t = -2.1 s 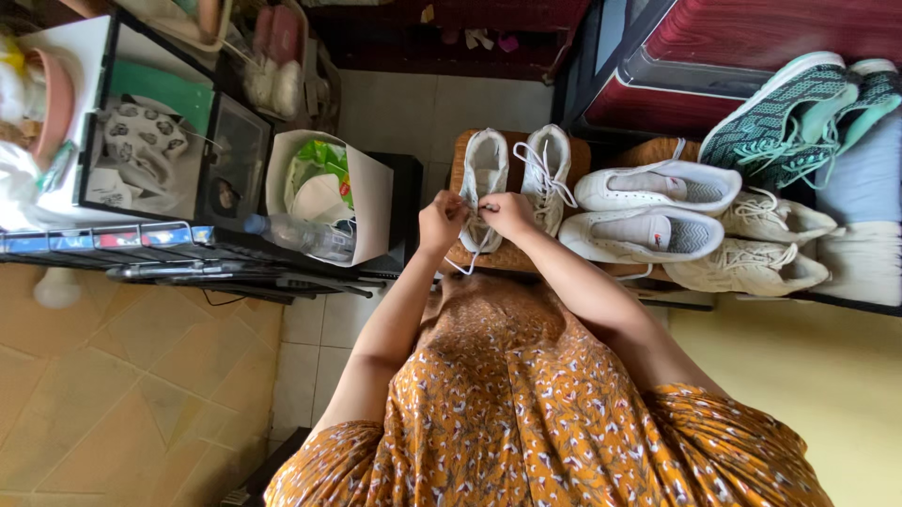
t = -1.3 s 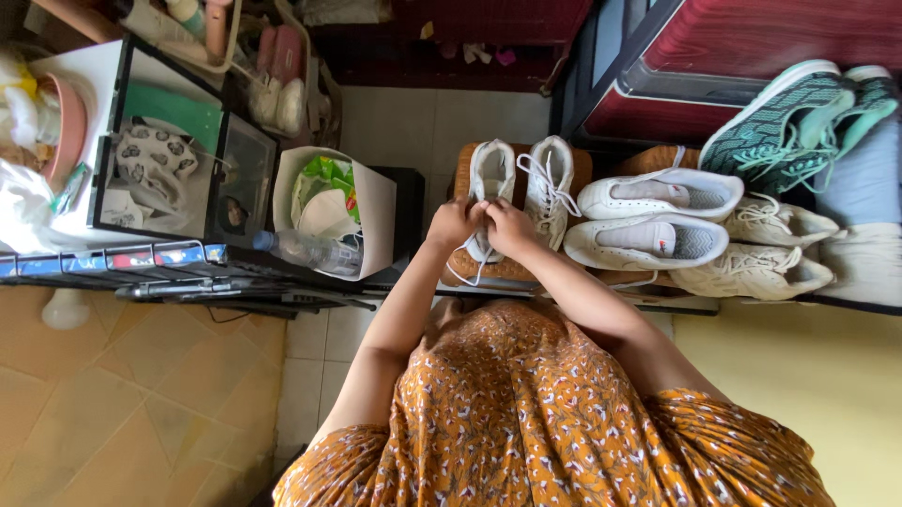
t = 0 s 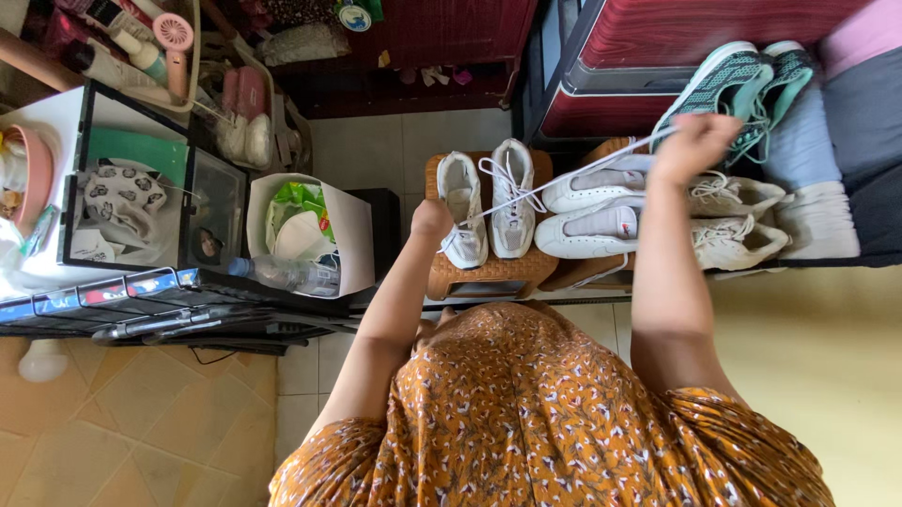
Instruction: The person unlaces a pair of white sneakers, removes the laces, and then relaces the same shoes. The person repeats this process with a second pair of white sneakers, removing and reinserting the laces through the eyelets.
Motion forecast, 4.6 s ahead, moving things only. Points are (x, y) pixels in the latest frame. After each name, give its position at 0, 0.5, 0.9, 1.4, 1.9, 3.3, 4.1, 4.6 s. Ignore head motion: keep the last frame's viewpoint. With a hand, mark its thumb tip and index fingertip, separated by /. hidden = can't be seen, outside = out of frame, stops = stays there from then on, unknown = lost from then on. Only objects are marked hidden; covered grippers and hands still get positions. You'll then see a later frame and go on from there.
white shoelace: (543, 184) (472, 221) (411, 183) (468, 215) (494, 227) (374, 189) (452, 221) (514, 192)
left hand: (448, 209)/(443, 213) (392, 223)/(393, 224) (383, 157)/(407, 181) (425, 162)/(486, 186) (478, 227)/(485, 221) (240, 144)/(243, 148) (445, 226)/(442, 219) (438, 223)/(437, 219)
right hand: (702, 113)/(704, 115) (577, 137)/(573, 142) (450, 101)/(436, 84) (487, 183)/(481, 180) (536, 169)/(532, 161) (477, 224)/(478, 224) (459, 221)/(460, 223) (591, 133)/(579, 146)

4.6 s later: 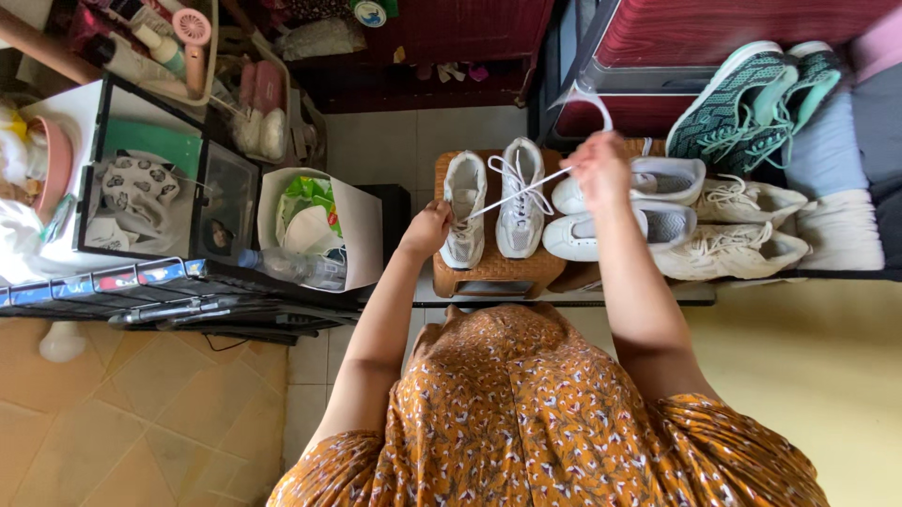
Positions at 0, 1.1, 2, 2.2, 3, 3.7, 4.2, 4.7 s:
white shoelace: (524, 190) (485, 219) (444, 180) (460, 209) (404, 211) (462, 219) stops
left hand: (447, 220)/(447, 215) (476, 222)/(479, 215) (386, 118)/(381, 110) (440, 201)/(444, 194) (292, 170)/(307, 175) (446, 227)/(451, 215) (449, 223)/(448, 221) (453, 223)/(444, 224)
right hand: (606, 132)/(593, 145) (490, 223)/(491, 218) (491, 215)/(493, 214) (491, 221)/(488, 214) (485, 222)/(473, 173) (471, 218)/(465, 211) stops

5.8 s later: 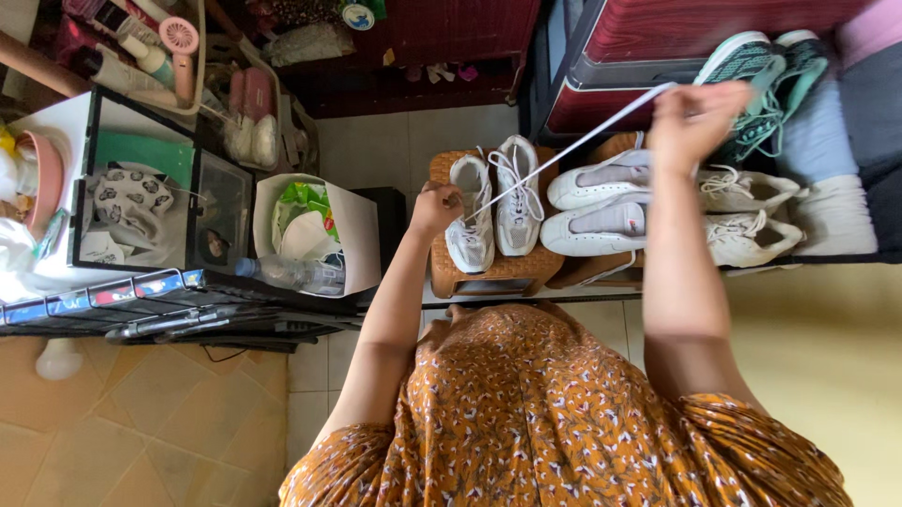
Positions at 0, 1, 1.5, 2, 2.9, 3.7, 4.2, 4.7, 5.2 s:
white shoelace: (543, 168) (488, 218) (472, 221) (473, 216) (463, 211) (471, 209) (475, 209) (479, 214) (491, 218)
left hand: (457, 203)/(458, 193) (435, 186)/(434, 191) (435, 205)/(430, 188) (469, 217)/(473, 213) (451, 228)/(434, 214) (465, 226)/(470, 218) (478, 223)/(472, 204) (478, 231)/(478, 207) (478, 229)/(466, 204)
right hand: (676, 88)/(713, 86) (538, 183)/(540, 167) (491, 213)/(490, 209) (484, 215)/(485, 213) (486, 214)/(481, 210) (489, 204)/(494, 194) (476, 212)/(472, 217) (493, 206)/(488, 209) (532, 197)/(500, 203)

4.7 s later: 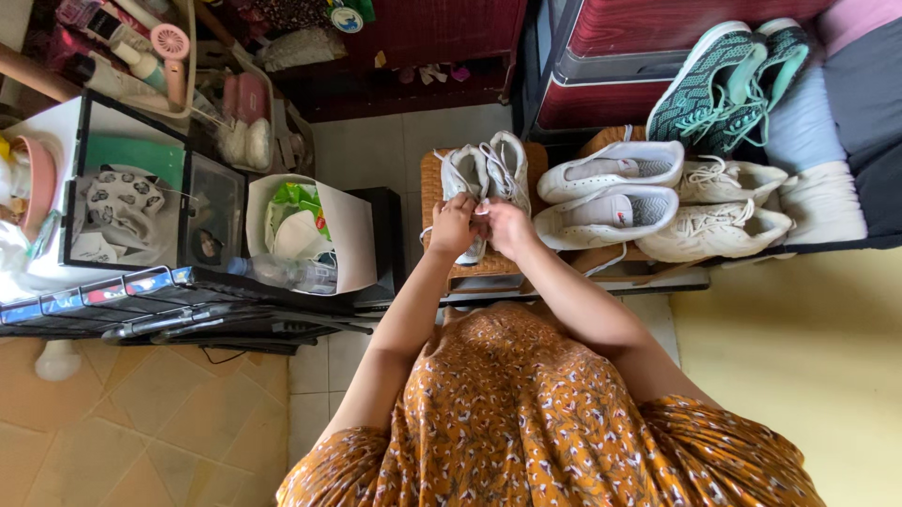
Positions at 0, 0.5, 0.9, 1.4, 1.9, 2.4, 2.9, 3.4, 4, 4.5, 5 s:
white shoelace: (476, 211) (487, 214) (501, 216) (432, 229) (449, 230) (392, 211) (417, 224) (451, 216) (447, 208) (488, 161) (468, 201)
left hand: (476, 229)/(476, 205) (476, 226)/(464, 202) (442, 221)/(430, 200) (399, 229)/(397, 241) (454, 228)/(446, 208) (290, 199)/(301, 198) (369, 189)/(371, 191) (444, 213)/(437, 210) (445, 199)/(435, 208) (437, 197)/(430, 194) (446, 193)/(434, 190)
right hand: (491, 203)/(485, 207) (528, 192)/(496, 199) (568, 213)/(569, 214) (468, 200)/(462, 195) (466, 211)/(460, 206) (459, 209)/(452, 207) (460, 212)/(450, 209) (456, 208)/(449, 207) (457, 213)/(449, 205) (572, 103)/(570, 105) (493, 224)/(491, 215)

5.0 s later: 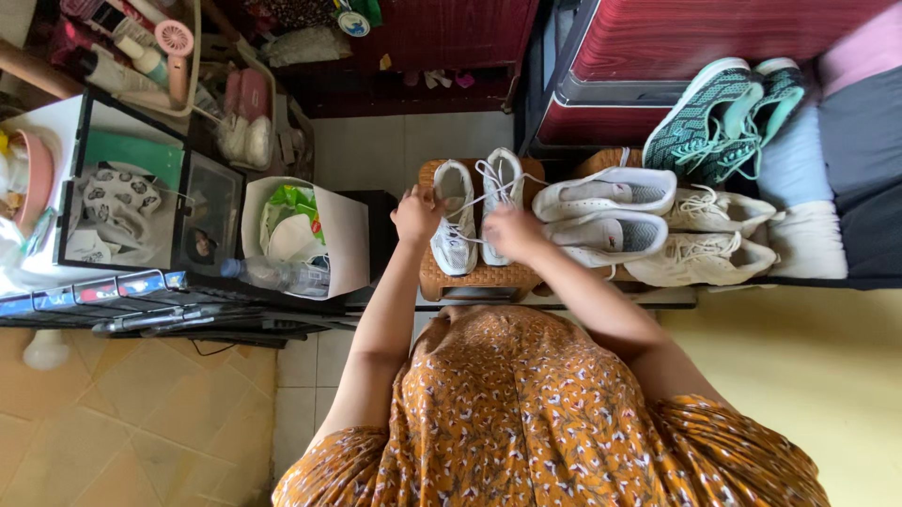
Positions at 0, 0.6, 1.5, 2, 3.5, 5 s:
white shoelace: (468, 211) (538, 192) (465, 208) (463, 218) (450, 213) (458, 219)
left hand: (446, 202)/(434, 198) (455, 216)/(456, 212) (454, 219)/(459, 215) (453, 219)/(460, 215) (433, 229)/(421, 211) (450, 206)/(456, 204)
right hand: (492, 235)/(490, 227) (633, 150)/(624, 150) (485, 219)/(486, 219) (472, 216)/(473, 217) (480, 203)/(478, 199) (471, 210)/(472, 207)

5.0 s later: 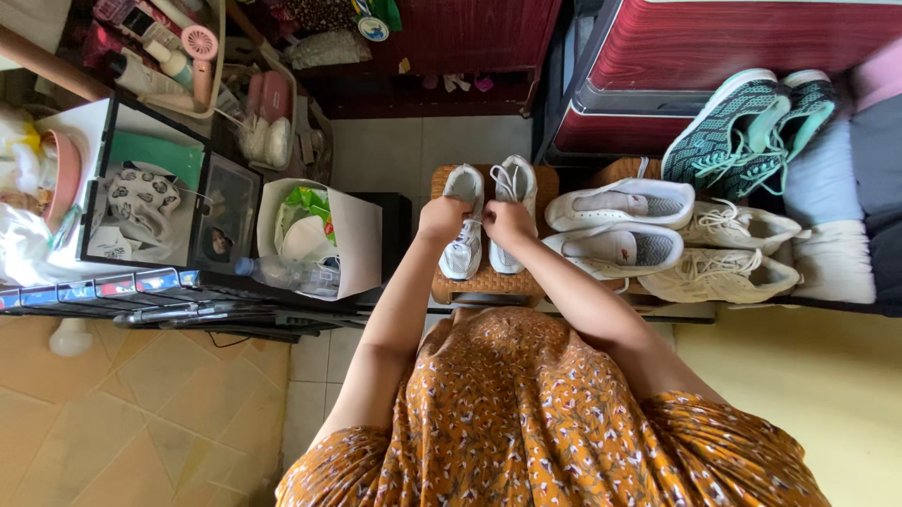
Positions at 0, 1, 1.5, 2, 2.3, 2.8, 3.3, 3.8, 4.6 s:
white shoelace: (471, 225) (465, 221) (467, 221) (450, 199) (443, 200) (459, 220) (440, 214) (428, 215) (442, 231)
left hand: (463, 212)/(469, 211) (461, 203)/(457, 201) (465, 217)/(466, 212) (392, 166)/(387, 157) (386, 165)/(376, 162) (448, 233)/(447, 221) (382, 201)/(388, 208) (342, 174)/(347, 161) (412, 187)/(417, 186)
right hand: (484, 218)/(485, 214) (485, 212)/(475, 202) (483, 218)/(479, 209) (491, 212)/(476, 212) (493, 209)/(473, 206) (493, 209)/(478, 207) (496, 207)/(485, 210) (503, 207)/(486, 208) (478, 232)/(477, 225)

